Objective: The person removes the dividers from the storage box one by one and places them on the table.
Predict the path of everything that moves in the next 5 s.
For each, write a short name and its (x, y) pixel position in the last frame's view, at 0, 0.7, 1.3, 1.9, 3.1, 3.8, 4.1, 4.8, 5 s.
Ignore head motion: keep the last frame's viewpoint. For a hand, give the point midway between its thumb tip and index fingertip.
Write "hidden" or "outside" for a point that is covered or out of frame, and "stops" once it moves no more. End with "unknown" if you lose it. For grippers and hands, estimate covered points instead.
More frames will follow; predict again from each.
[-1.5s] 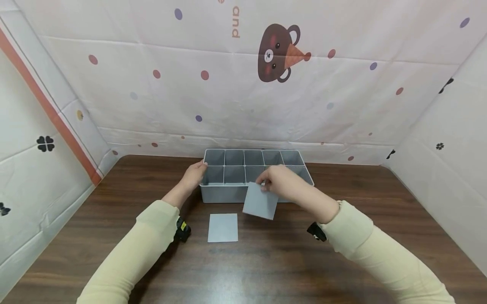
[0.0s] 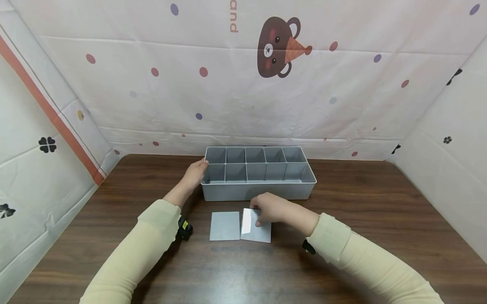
right hand: (256, 222) (253, 220) (249, 203) (248, 163) (250, 175) stops

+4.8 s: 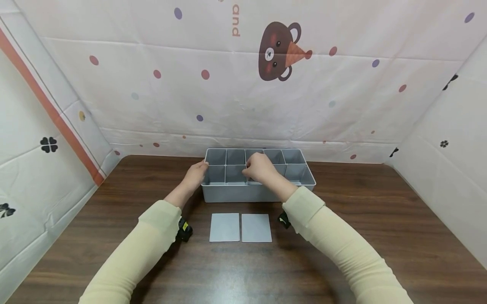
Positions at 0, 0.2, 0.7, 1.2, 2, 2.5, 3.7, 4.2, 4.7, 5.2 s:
gray square plastic divider: (247, 177) (247, 177) (248, 176) (247, 175) (248, 172) (248, 170) (248, 166) (248, 163) (269, 184) (286, 201)
right hand: (249, 174) (250, 173) (250, 171) (250, 169) (250, 165) (252, 162) (251, 160) (253, 153) (273, 169) (285, 189)

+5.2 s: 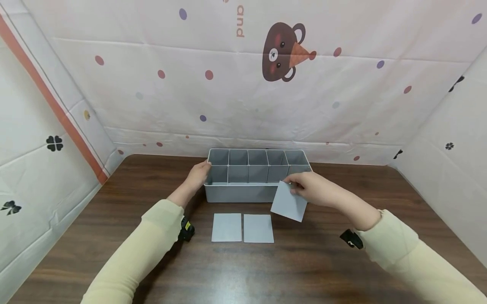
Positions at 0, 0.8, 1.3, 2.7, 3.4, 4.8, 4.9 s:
gray square plastic divider: (289, 202) (290, 227) (289, 229) (286, 234) stops
right hand: (288, 190) (284, 224) (281, 226) (240, 176) (226, 182) stops

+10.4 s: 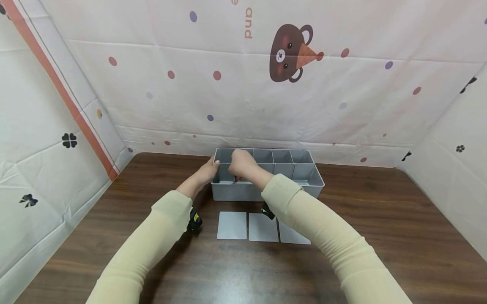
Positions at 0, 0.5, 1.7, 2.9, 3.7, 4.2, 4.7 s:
gray square plastic divider: (234, 175) (234, 175) (234, 169) (246, 165) (303, 200) (332, 222) (328, 228)
right hand: (234, 172) (234, 171) (233, 161) (250, 156) (306, 189) (332, 213) (326, 220)

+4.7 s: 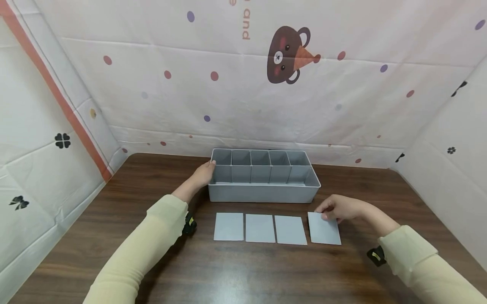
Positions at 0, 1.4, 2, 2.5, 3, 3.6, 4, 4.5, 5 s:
right hand: (321, 220) (319, 225) (319, 225) (320, 206) (310, 158) (296, 144) (292, 146) (292, 153) (290, 159)

